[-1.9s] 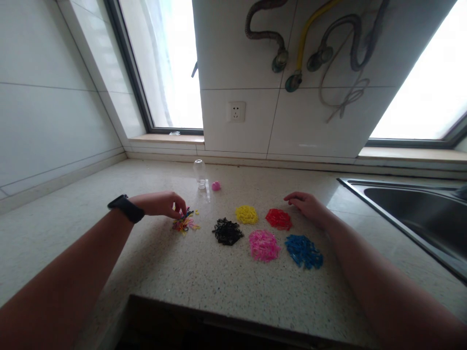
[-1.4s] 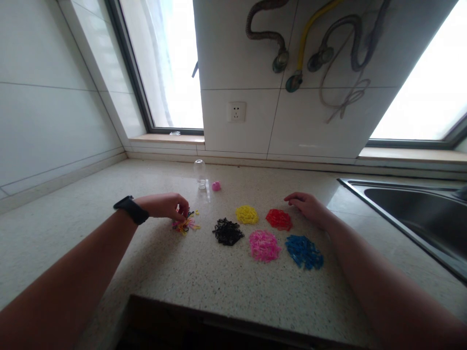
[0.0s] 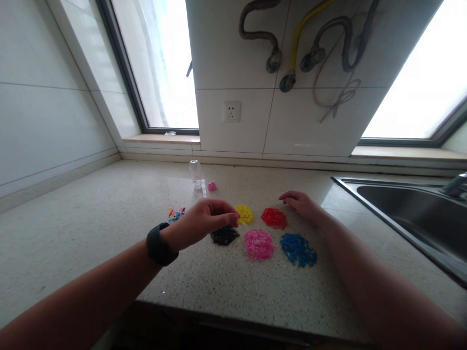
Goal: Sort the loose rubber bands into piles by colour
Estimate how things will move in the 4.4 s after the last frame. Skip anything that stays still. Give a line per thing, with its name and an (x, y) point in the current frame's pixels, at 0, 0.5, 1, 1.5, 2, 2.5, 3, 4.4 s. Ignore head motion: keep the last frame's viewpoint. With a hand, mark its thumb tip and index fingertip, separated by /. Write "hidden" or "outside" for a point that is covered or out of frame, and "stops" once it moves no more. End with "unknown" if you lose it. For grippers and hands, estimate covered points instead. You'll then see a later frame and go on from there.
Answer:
yellow rubber band: (239, 218) (242, 220) (236, 210) (239, 208) (242, 208) (237, 201) hidden hidden
left hand: (237, 218)/(238, 221) (241, 215)/(240, 228) (235, 204)/(233, 217) (238, 208)/(235, 215) (240, 207)/(240, 218) (238, 198)/(235, 204) (238, 211)/(238, 210) outside

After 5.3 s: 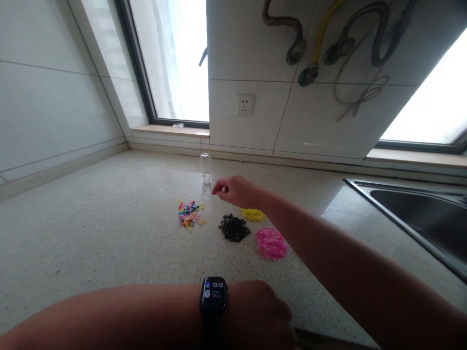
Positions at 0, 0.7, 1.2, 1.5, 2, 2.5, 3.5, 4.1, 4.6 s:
black rubber band: hidden hidden (197, 204) (209, 201) (261, 197) (271, 196) (266, 198) (262, 199) (263, 200)
right hand: (220, 195)/(214, 196) (199, 206)/(197, 206) (200, 203)/(198, 204) (213, 199)/(209, 200) (266, 201)/(266, 198) (270, 201)/(273, 195) (273, 197)/(270, 195) (268, 200)/(266, 198) (266, 205)/(267, 200)

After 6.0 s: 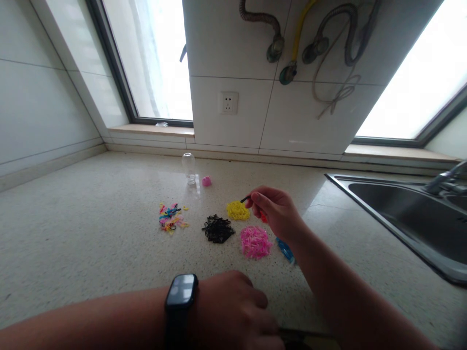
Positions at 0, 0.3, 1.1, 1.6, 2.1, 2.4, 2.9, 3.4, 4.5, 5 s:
black rubber band: (245, 199) (242, 200) (234, 199) (226, 206) (222, 214) (222, 214) hidden hidden hidden hidden
left hand: (273, 347)/(267, 337) (234, 218)/(233, 206) (231, 198)/(229, 202) (224, 203)/(223, 205) (218, 212)/(218, 214) (217, 211)/(221, 214) (219, 213)/(225, 219) (215, 205)/(222, 208) outside outside
right hand: (251, 193)/(247, 201) (247, 195)/(246, 202) (254, 186)/(248, 201) (259, 183)/(252, 197) (257, 185)/(252, 199) (256, 185)/(251, 200) (254, 186)/(250, 202) (256, 186)/(251, 200) (246, 197)/(244, 206) (208, 220)/(210, 217)

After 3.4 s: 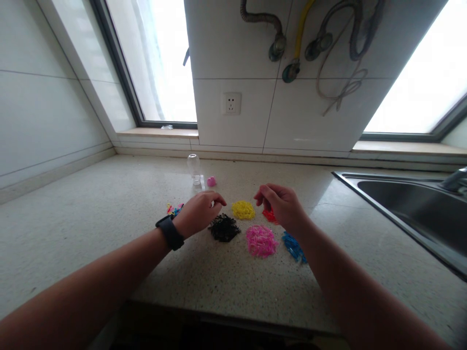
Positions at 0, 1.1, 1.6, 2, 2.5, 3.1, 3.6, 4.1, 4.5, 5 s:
yellow rubber band: hidden (189, 224) (189, 224) (189, 224) (206, 215) (228, 204) (265, 200) (266, 191) (285, 179) (289, 177)
left hand: (221, 206)/(227, 209) outside/(259, 349) outside outside outside outside outside/(260, 346) outside/(257, 346) outside outside
right hand: (260, 186)/(256, 200) (251, 197)/(249, 206) (214, 220)/(215, 218) (196, 226)/(200, 222) (193, 216)/(198, 219) (232, 204)/(232, 206) (269, 201)/(267, 202) (270, 197)/(269, 201) (290, 182)/(286, 188) (295, 179)/(292, 186)

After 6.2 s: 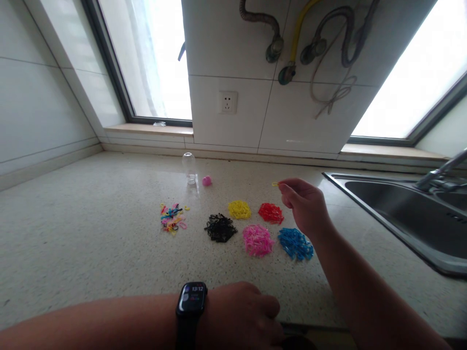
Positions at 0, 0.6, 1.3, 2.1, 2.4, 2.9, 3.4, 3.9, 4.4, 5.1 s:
yellow rubber band: (275, 184) (276, 179) (243, 202) hidden hidden hidden hidden hidden hidden hidden
blue rubber band: hidden hidden hidden hidden hidden hidden hidden (203, 207) (261, 228) (261, 233)
left hand: outside outside outside outside (243, 265)/(257, 269) (173, 208)/(171, 208) (171, 212)/(167, 212) (203, 210)/(200, 212) (255, 228)/(251, 236) (255, 235)/(252, 243)
right hand: (280, 186)/(279, 186) (281, 182)/(280, 182) (246, 203)/(246, 203) (281, 190)/(279, 192) (283, 195)/(279, 197) stops

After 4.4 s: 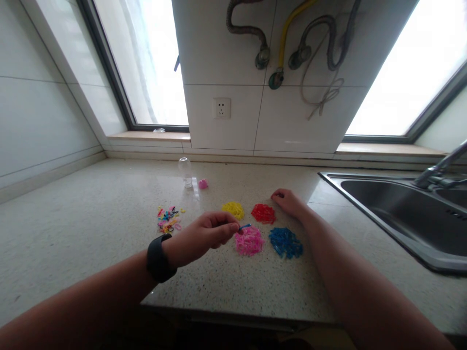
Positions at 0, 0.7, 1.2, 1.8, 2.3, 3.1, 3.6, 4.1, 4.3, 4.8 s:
blue rubber band: (245, 227) (246, 231) (242, 236) (245, 242) (240, 245) (251, 245) (280, 251) (293, 255) hidden hidden
left hand: (238, 226)/(236, 234) (239, 233)/(238, 240) (243, 240)/(238, 243) (245, 246)/(238, 242) (241, 249)/(232, 245) (249, 247)/(246, 241) (278, 254)/(280, 253) (294, 256)/(293, 256) (292, 258)/(291, 256) (291, 294)/(291, 285)

